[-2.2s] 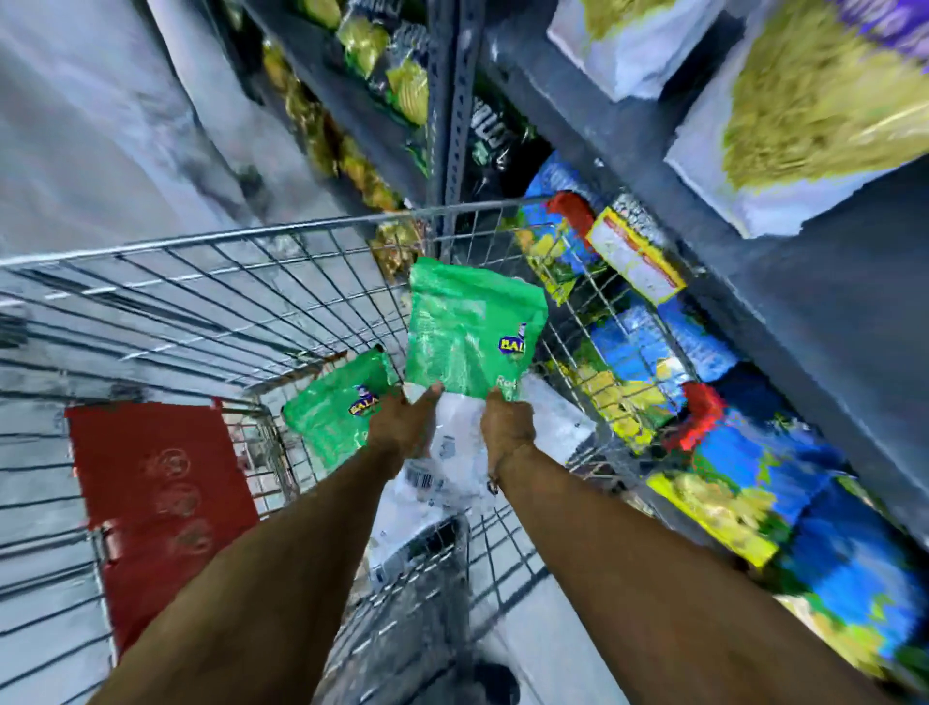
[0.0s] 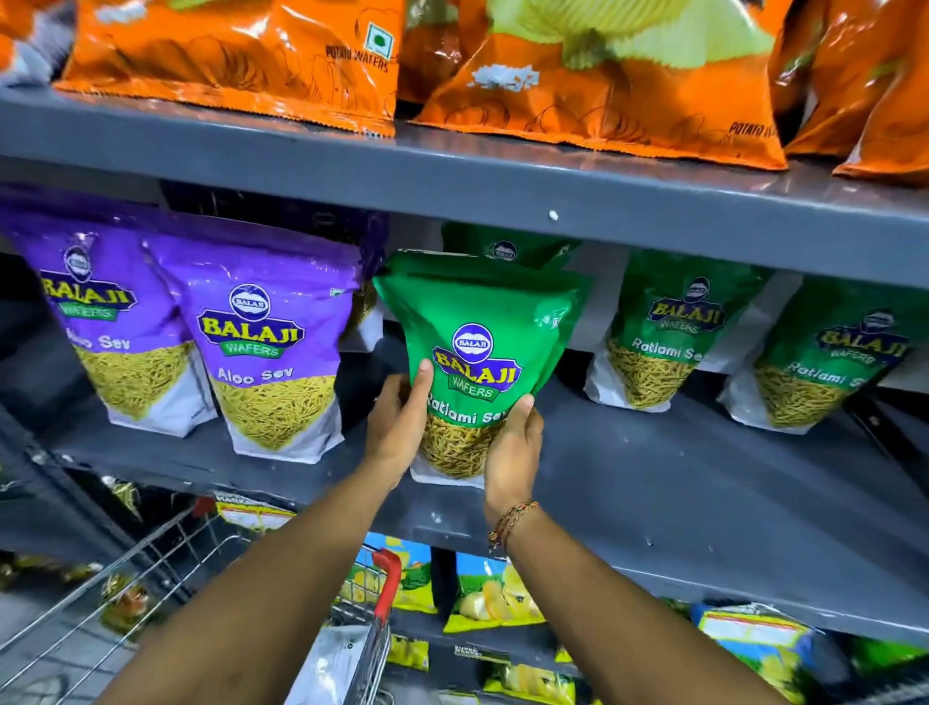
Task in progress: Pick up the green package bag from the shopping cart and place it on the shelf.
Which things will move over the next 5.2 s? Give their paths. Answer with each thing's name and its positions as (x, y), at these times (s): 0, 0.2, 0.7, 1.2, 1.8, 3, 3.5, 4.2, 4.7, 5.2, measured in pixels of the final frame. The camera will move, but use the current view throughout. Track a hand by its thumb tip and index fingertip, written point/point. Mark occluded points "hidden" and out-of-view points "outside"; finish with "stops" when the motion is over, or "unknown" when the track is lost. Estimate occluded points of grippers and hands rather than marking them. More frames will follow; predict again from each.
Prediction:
green Balaji Ratlami Sev bag: (470, 371) (469, 371) (446, 382) stops
green Balaji Ratlami Sev bag: hidden hidden (235, 704) (252, 691) (154, 691) (720, 420) (688, 424) (704, 414) (686, 429) (686, 429)
left hand: (422, 361)/(425, 385) (415, 365)/(422, 381) (170, 588)/(207, 594) outside outside (629, 401)/(634, 418) (572, 369)/(620, 422) (622, 396)/(618, 405) (268, 589)/(314, 608) outside
right hand: (528, 397)/(510, 396) (523, 403)/(510, 405) (253, 565)/(256, 583) (238, 660)/(266, 636) (210, 662)/(229, 642) (736, 439)/(726, 427) (768, 425)/(706, 434) (736, 449)/(694, 451) (400, 571)/(388, 618) outside

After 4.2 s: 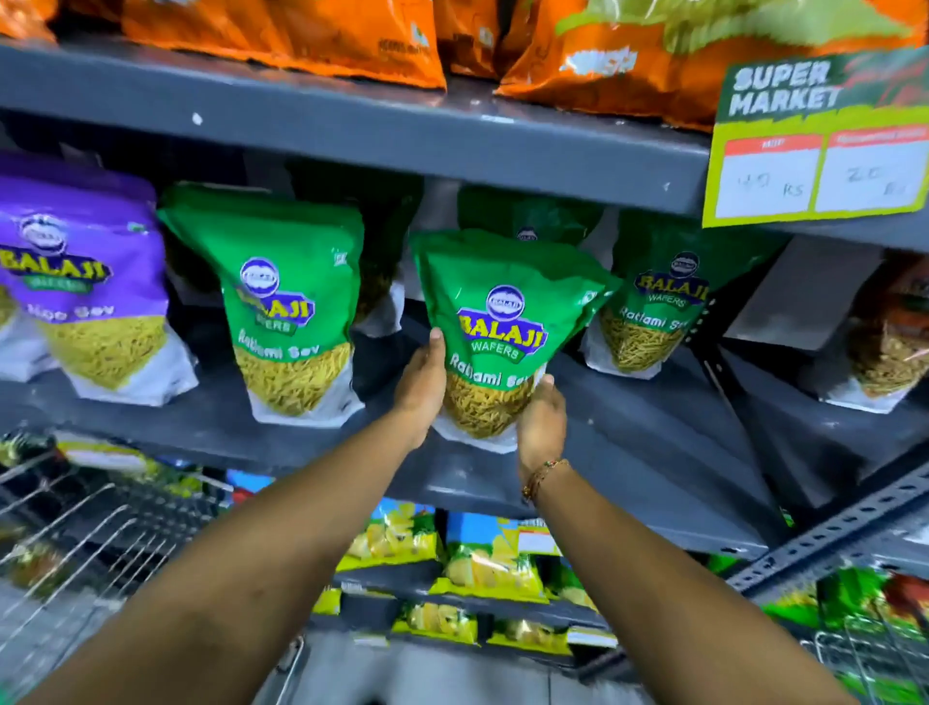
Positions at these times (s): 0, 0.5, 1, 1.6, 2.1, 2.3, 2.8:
green Balaji Ratlami Sev bag: (496, 342) (466, 351) stops
green Balaji Ratlami Sev bag: outside outside outside outside outside (48, 520) (583, 418)
left hand: (434, 330)/(449, 343) (70, 503)/(114, 518) outside outside outside outside (531, 450)/(524, 450)
right hand: (541, 378)/(520, 385) (192, 482)/(176, 522) outside outside outside (145, 503)/(162, 498) (638, 471)/(607, 470)

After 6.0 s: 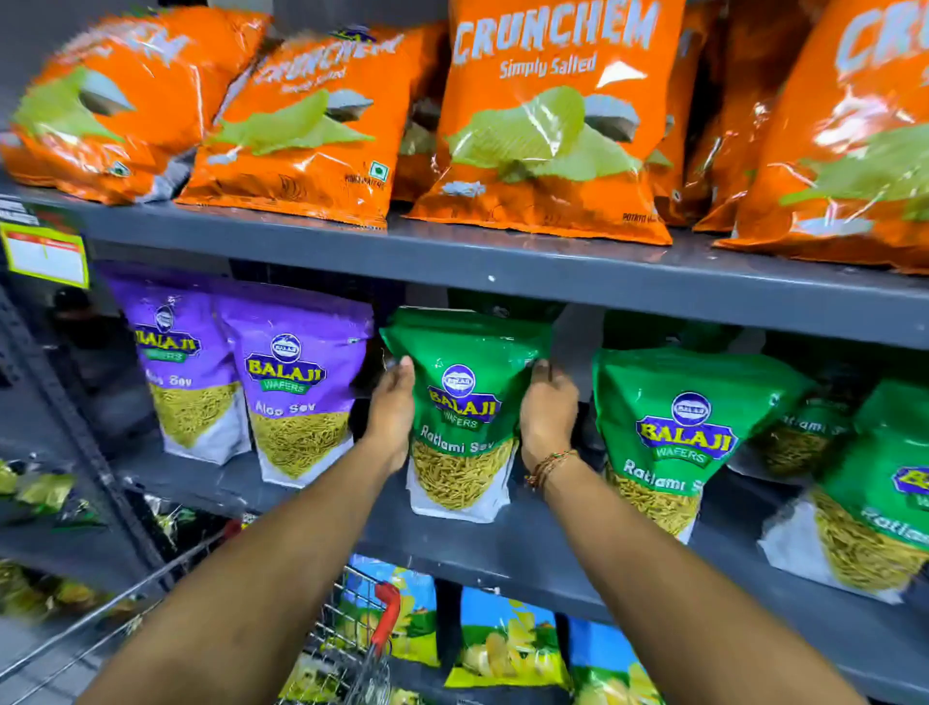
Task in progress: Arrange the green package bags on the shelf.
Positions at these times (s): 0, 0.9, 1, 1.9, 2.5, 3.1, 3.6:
green Balaji Ratlami Sev bag: (883, 501) (883, 501) (883, 501) (883, 501) (883, 501) (883, 501) (843, 468)
left hand: (406, 365)/(420, 361) (442, 466)/(443, 441) (446, 463)/(442, 440) (594, 373)/(611, 379) (665, 486)/(638, 459) (699, 567)/(668, 588) (839, 406)/(821, 393)
right hand: (545, 362)/(525, 370) (510, 445)/(497, 434) (508, 446)/(496, 436) (763, 410)/(751, 414) (722, 471)/(687, 463) (889, 568)/(819, 575) outside

